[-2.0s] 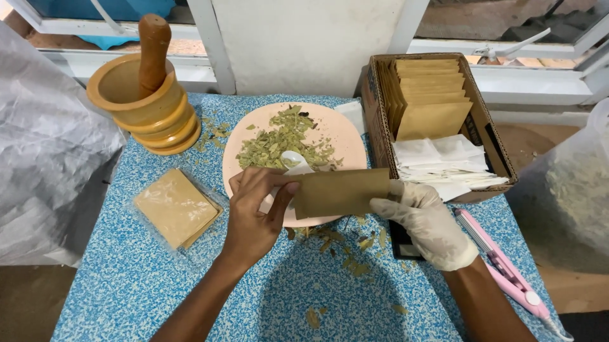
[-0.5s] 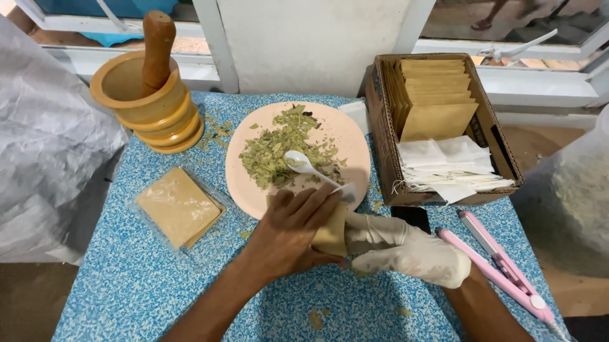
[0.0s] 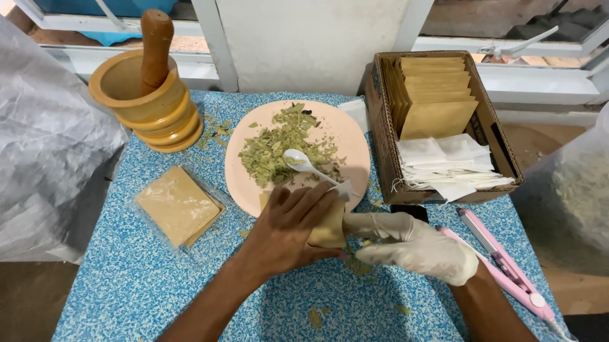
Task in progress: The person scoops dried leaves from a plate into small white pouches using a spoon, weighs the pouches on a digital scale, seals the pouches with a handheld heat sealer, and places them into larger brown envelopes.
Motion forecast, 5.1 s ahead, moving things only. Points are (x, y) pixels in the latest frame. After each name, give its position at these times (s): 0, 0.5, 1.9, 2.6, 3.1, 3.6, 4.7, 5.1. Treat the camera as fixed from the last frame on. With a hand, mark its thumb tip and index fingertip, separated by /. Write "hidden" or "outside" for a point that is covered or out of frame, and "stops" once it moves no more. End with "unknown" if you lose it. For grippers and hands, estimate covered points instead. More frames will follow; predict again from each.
brown paper envelope: (312, 220) (310, 219) (301, 206) (297, 204) (298, 205) (299, 206) (324, 236) (327, 239)
small white filled pouch: (341, 191) (338, 187) (371, 182) (358, 193) (356, 194) (345, 197) (366, 226) hidden
left hand: (347, 260)/(338, 194) (348, 264)/(336, 194) (350, 238)/(315, 181) (347, 226)/(311, 180) (348, 238)/(313, 179) (349, 243)/(316, 179) (350, 293)/(349, 205) (354, 294)/(348, 209)
right hand: (364, 224)/(360, 256) (366, 227)/(357, 211) (371, 194)/(382, 171) (359, 206)/(368, 178) (355, 209)/(363, 181) (370, 196)/(368, 177) (379, 246)/(358, 249) (368, 239)/(361, 215)

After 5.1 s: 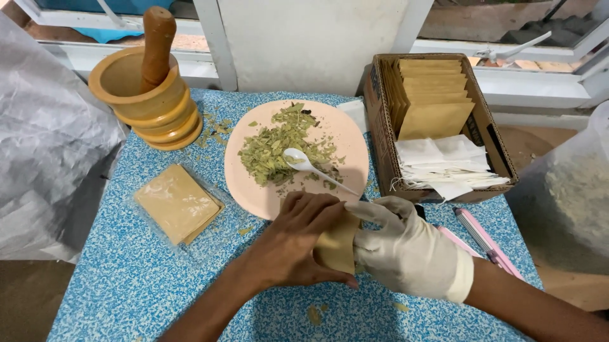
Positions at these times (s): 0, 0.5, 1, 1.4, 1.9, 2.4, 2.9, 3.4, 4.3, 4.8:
left hand: (352, 291)/(346, 207) (355, 293)/(356, 214) (353, 285)/(347, 204) (354, 282)/(345, 201) (353, 278)/(346, 202) (350, 278)/(343, 200) (354, 284)/(352, 211) (354, 274)/(348, 196) (349, 271)/(354, 215) (354, 264)/(352, 209)
right hand: (365, 238)/(359, 214) (365, 250)/(367, 257) (360, 263)/(357, 258) (364, 229)/(362, 207) (363, 258)/(345, 252) (376, 258)/(356, 240) (358, 260)/(363, 238) (367, 251)/(368, 233) (362, 241)/(360, 231) (363, 254)/(359, 247)

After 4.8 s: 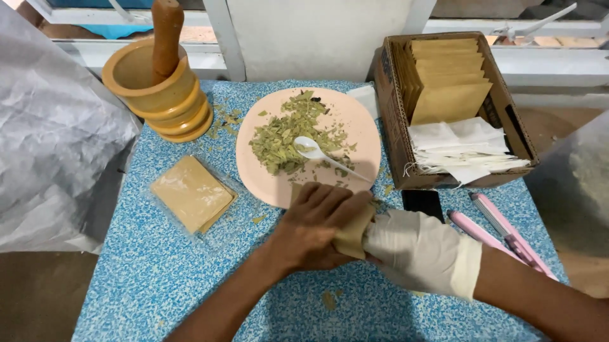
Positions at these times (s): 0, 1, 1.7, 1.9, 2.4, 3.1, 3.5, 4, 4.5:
brown paper envelope: (343, 224) (339, 206) (342, 201) (343, 202) (343, 207) (343, 220) (343, 223) (343, 221) (343, 218)
left hand: (366, 255)/(364, 200) (335, 196)/(327, 170) (345, 200)/(340, 193) (343, 202)/(342, 192) (341, 199)/(344, 193) (339, 194)/(324, 213) (336, 192)/(326, 214) (335, 192)/(334, 200) (334, 194)/(329, 192)
right hand: (376, 245)/(371, 238) (356, 193)/(352, 175) (327, 219)/(333, 204) (331, 219)/(337, 204) (333, 215)/(337, 200) (331, 211)/(337, 196) (338, 206)/(339, 194) (341, 206)/(344, 196) (342, 206)/(344, 192)

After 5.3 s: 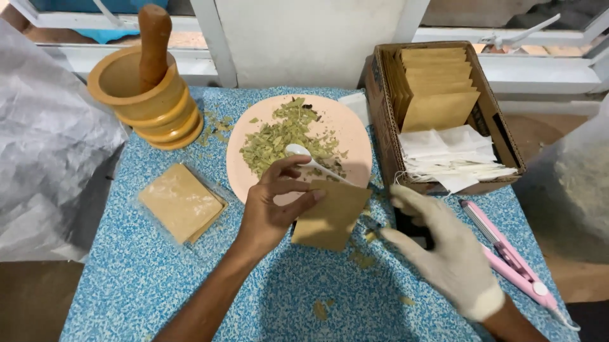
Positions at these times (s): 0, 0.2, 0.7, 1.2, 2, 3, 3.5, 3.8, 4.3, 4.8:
pink handheld heat sealer: (501, 256) (501, 256) (503, 255) (504, 258) (384, 192) (386, 204) stops
left hand: (318, 193)/(320, 188) (318, 193)/(320, 187) (319, 192)/(321, 186) (319, 191)/(320, 187) (320, 191)/(323, 180) (332, 201)/(336, 190) (334, 199)/(338, 194) stops
right hand: (385, 239)/(392, 189) (440, 255)/(460, 206) (469, 253)/(506, 219) (478, 262)/(495, 216) (363, 199)/(371, 163) (361, 217)/(366, 181) (355, 213)/(362, 187) (354, 211)/(360, 189) (357, 213)/(364, 188) (357, 211)/(364, 187)

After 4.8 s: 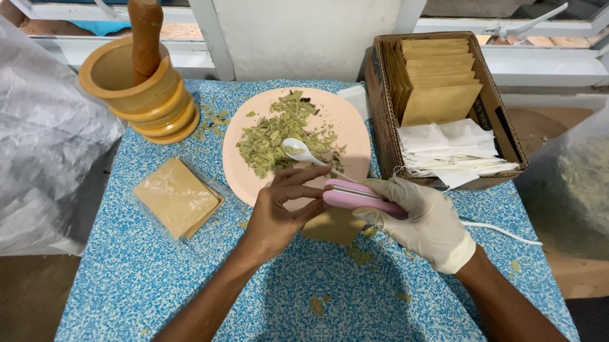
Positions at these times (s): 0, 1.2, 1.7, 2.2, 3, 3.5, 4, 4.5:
pink handheld heat sealer: (383, 202) (385, 198) (373, 210) (368, 212) (379, 207) (386, 202) stops
left hand: (330, 198)/(333, 191) (327, 194)/(331, 191) (340, 218)/(333, 181) (339, 216)/(336, 186) (337, 215)/(331, 190) (334, 201)/(332, 201) (333, 201)/(332, 198) (332, 208)/(335, 198)
right hand: (353, 207)/(361, 183) (357, 204)/(361, 183) (354, 214)/(358, 191) (348, 222)/(354, 192) (352, 215)/(354, 208) (357, 208)/(362, 201) (358, 208)/(361, 201) (366, 212)/(372, 210)

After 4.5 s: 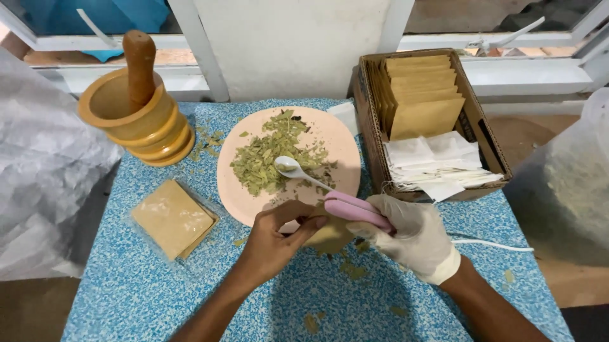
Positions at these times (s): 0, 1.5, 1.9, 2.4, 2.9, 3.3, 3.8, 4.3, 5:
left hand: (321, 225)/(325, 214) (324, 230)/(328, 213) (326, 229)/(327, 209) (327, 228)/(327, 209) (327, 227)/(326, 208) (325, 229)/(316, 205) (327, 229)/(326, 212) stops

